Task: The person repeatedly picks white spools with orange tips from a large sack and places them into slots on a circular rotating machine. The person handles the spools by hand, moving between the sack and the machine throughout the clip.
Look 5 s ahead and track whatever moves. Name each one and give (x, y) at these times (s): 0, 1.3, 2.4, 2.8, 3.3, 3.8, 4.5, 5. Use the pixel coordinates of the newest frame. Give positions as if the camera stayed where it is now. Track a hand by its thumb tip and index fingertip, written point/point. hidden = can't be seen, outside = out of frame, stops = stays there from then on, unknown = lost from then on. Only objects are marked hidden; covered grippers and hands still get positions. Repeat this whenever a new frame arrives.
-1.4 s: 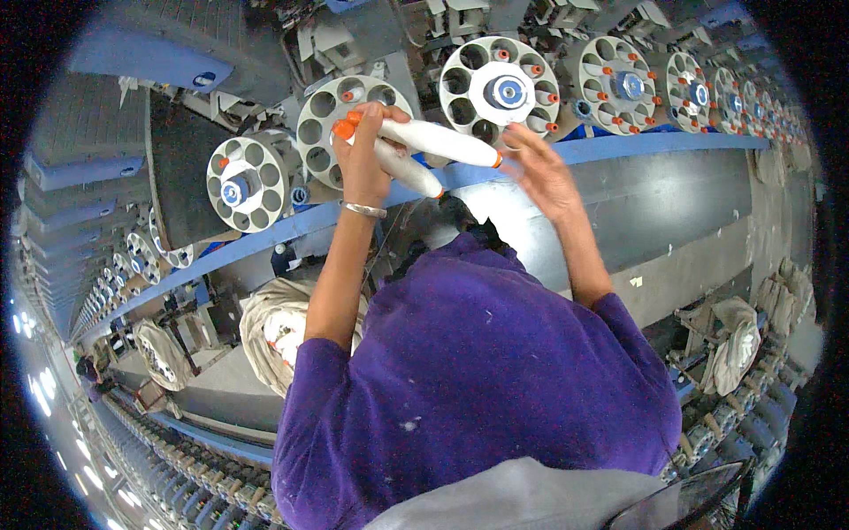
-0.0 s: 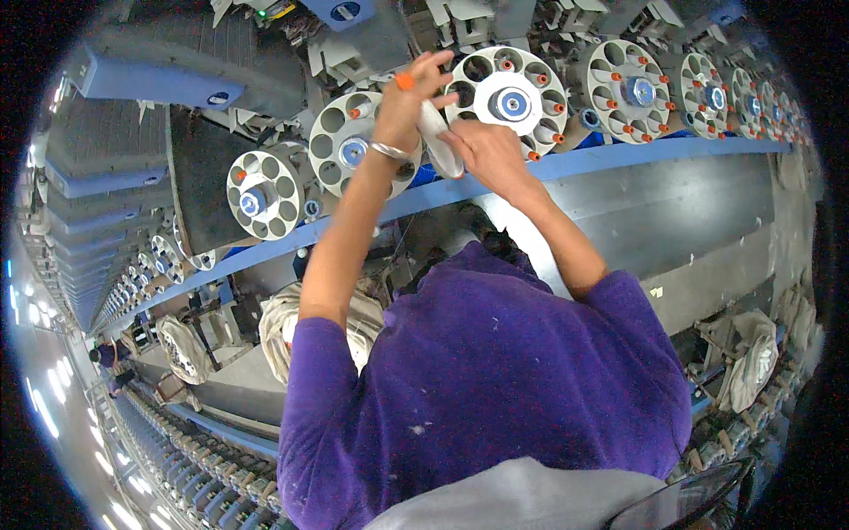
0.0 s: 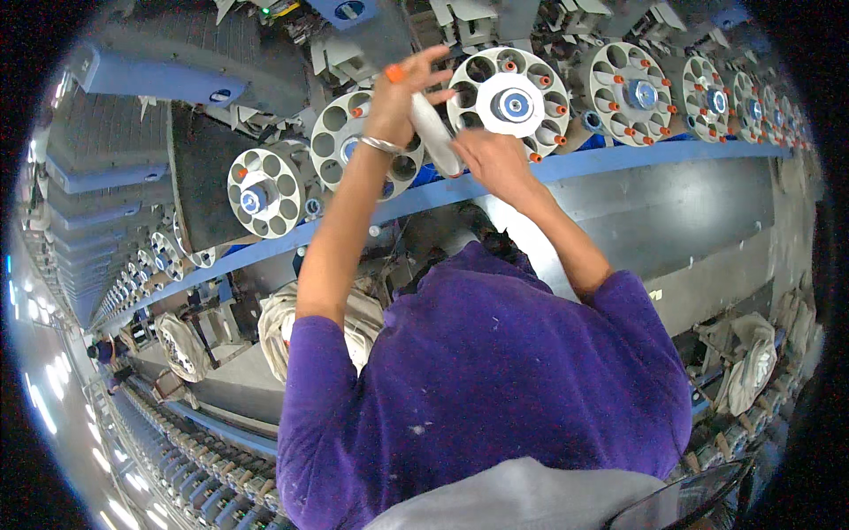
white spool with orange tip: (428, 126) (465, 128) hidden hidden hidden hidden hidden hidden
sack of orange-tipped spools on a cart: (289, 331) (289, 331) (289, 331) (297, 368) (313, 347) stops
bunch of white spools with orange tips: hidden hidden hidden hidden (351, 335) (298, 381) (281, 461) (348, 359)
white spool with orange tip: hidden hidden hidden hidden (329, 301) (285, 277) (281, 295) (279, 305)
left hand: (430, 61)/(440, 51) (540, 174)/(545, 193) (419, 223)/(420, 221) (339, 377)/(336, 372) (362, 350)/(351, 341) (313, 401)/(302, 393) (263, 470)/(276, 461) (335, 351)/(342, 358)
right hand: (463, 159)/(474, 160) (569, 78)/(556, 74) (462, 88)/(452, 84) (313, 279)/(307, 280) (348, 322)/(350, 314) (302, 296)/(296, 284) (301, 314)/(286, 306) (291, 333)/(287, 306)

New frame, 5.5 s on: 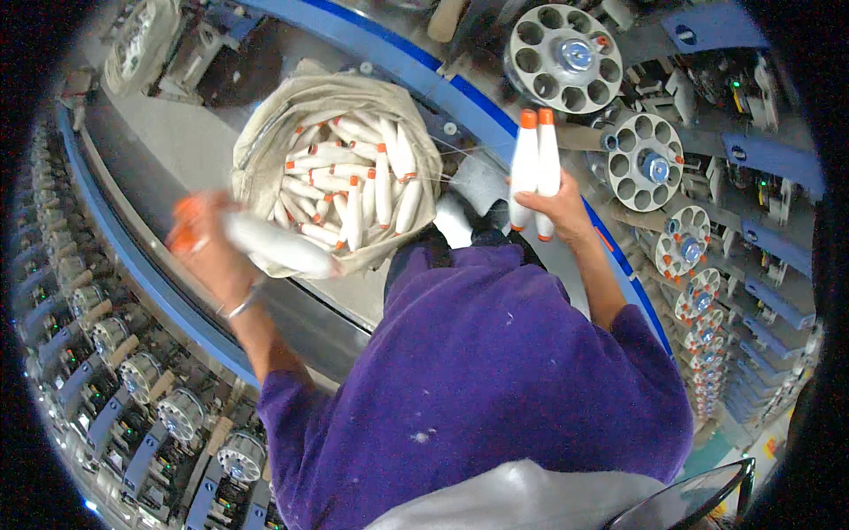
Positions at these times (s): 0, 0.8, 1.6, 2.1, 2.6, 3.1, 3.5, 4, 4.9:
sack of orange-tipped spools on a cart: (337, 175) (337, 175) (337, 175) (337, 175) (337, 175) (360, 178) (386, 199) (453, 230) (423, 328)
bunch of white spools with orange tips: (263, 241) (629, 289) (688, 223) (659, 226) (362, 219) (366, 267) (399, 296) (276, 370) (283, 386)
white spool with orange tip: (548, 170) (656, 288) hidden hidden hidden hidden hidden hidden hidden
white spool with orange tip: (524, 167) (641, 202) hidden hidden hidden hidden hidden hidden hidden
pair of white spools with orange tips: hidden hidden hidden hidden hidden hidden hidden (494, 259) (329, 376)
left hand: (216, 189)/(228, 188) (674, 254)/(662, 224) (689, 213)/(688, 208) (680, 255)/(681, 243) (329, 188)/(329, 189) (345, 238)/(349, 237) (375, 268)/(380, 267) (254, 346)/(264, 345) (298, 393)/(312, 380)
right hand: (518, 201)/(523, 171) (653, 194)/(619, 175) (693, 237)/(684, 218) (678, 188)/(672, 181) (661, 190)/(673, 182) (377, 225)/(422, 197) (427, 227)/(468, 211) (480, 268)/(508, 261) (321, 378)/(336, 385)

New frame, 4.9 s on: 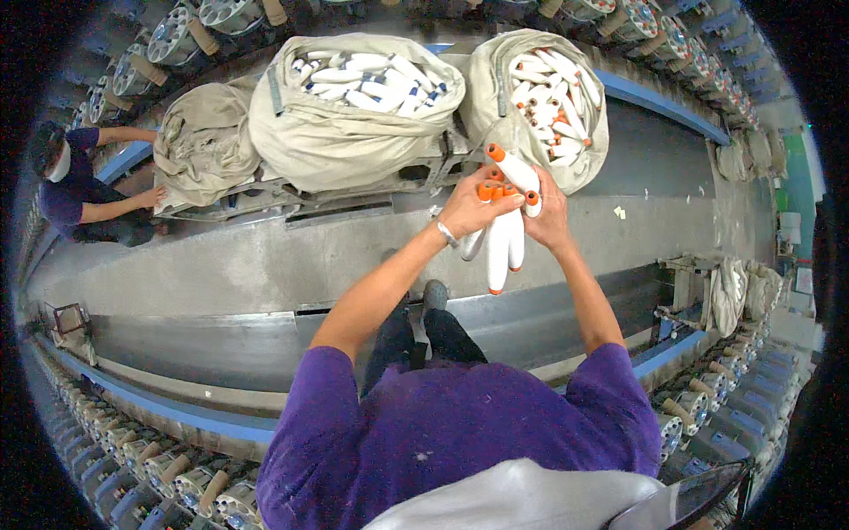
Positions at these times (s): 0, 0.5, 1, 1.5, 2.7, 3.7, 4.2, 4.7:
bunch of white spools with orange tips: (496, 236) (211, 320) (164, 328) (62, 295) (36, 301) (59, 228) (67, 137) (81, 88)
pair of white spools with orange tips: (517, 176) (487, 307) (317, 405) (135, 376) (131, 433) (76, 170) (154, 32) (149, 24)
left hand: (515, 201)/(512, 186) (201, 265)/(223, 246) (162, 282)/(164, 282) (57, 262)/(63, 255) (32, 284)/(35, 274) (61, 214)/(66, 209) (64, 142)/(70, 135) (82, 89)/(91, 81)
right hand: (515, 202)/(531, 167) (468, 323)/(484, 293) (318, 391)/(321, 388) (127, 378)/(142, 383) (128, 389)/(134, 403) (79, 175)/(83, 164) (154, 43)/(158, 31) (137, 35)/(140, 38)

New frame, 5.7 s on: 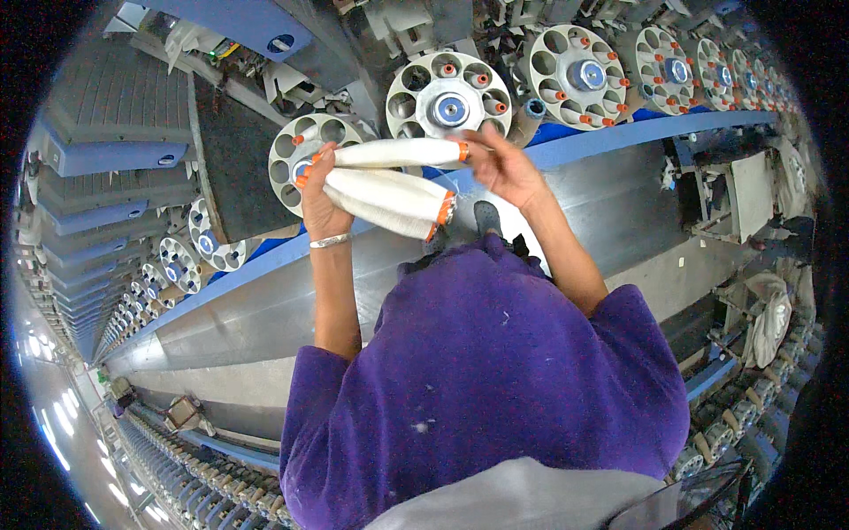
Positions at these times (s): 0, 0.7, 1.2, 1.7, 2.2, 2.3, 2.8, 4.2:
bunch of white spools with orange tips: (385, 185) (421, 171) (394, 163) (383, 145) (417, 127) (417, 127) (417, 127) hidden
left hand: (326, 151)/(330, 142) (375, 133)/(382, 123) (338, 151)/(358, 157) (362, 133)/(361, 132) (463, 131)/(456, 113) (478, 137)/(479, 129) (466, 85)/(469, 82) (559, 274)/(555, 274)
right hand: (486, 130)/(460, 134) (546, 158)/(536, 171) (555, 123)/(544, 133) (462, 119)/(468, 137) (455, 108)/(452, 124) (468, 88)/(464, 100) (572, 89)/(567, 71) outside

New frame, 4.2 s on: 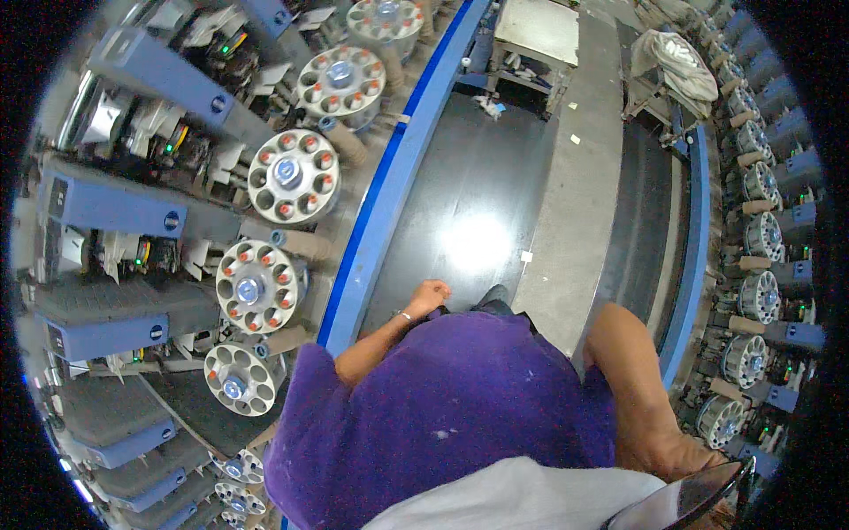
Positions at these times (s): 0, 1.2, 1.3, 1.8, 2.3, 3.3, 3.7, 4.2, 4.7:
sack of blue-tipped spools on a cart: (674, 69) (674, 69) (674, 69) (674, 69) (675, 78) (689, 180) (697, 239) hidden hidden
left hand: (449, 293)/(449, 295) (610, 141)/(607, 146) (602, 133)/(599, 136) (630, 83)/(625, 87) (661, 64)/(659, 59) (666, 184)/(670, 195) (643, 124)/(643, 130) (683, 94)/(684, 99) (620, 79)/(616, 82)

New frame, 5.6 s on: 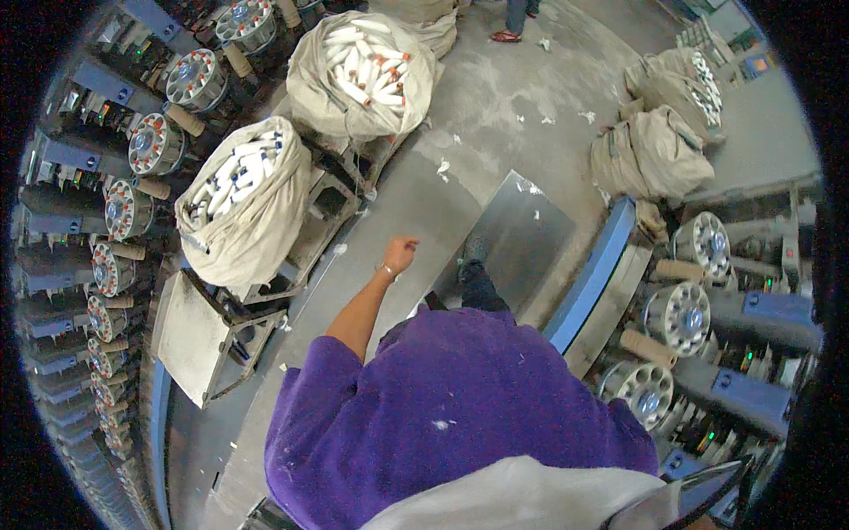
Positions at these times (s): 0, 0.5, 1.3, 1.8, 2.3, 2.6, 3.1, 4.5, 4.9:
bunch of white spools with orange tips: hidden hidden (365, 116) (351, 67) (361, 66) (359, 77) (364, 102) (346, 124) (391, 257)
pair of white spools with orange tips: hidden hidden (395, 71) (400, 36) (409, 39) (423, 46) (391, 53) (379, 66) (358, 234)
left hand: (410, 249)/(415, 245) (391, 228)/(391, 221) (355, 104)/(342, 110) (336, 51)/(329, 63) (349, 51)/(347, 59) (374, 59)/(365, 69) (384, 88)/(375, 93) (292, 114)/(297, 115) (336, 287)/(325, 280)
right hand: (535, 349)/(535, 347) (526, 118)/(524, 115) (411, 76)/(406, 68) (384, 21)/(386, 28) (398, 43)/(402, 38) (417, 49)/(420, 49) (388, 55)/(396, 55) (399, 64)/(376, 81) (457, 166)/(454, 178)

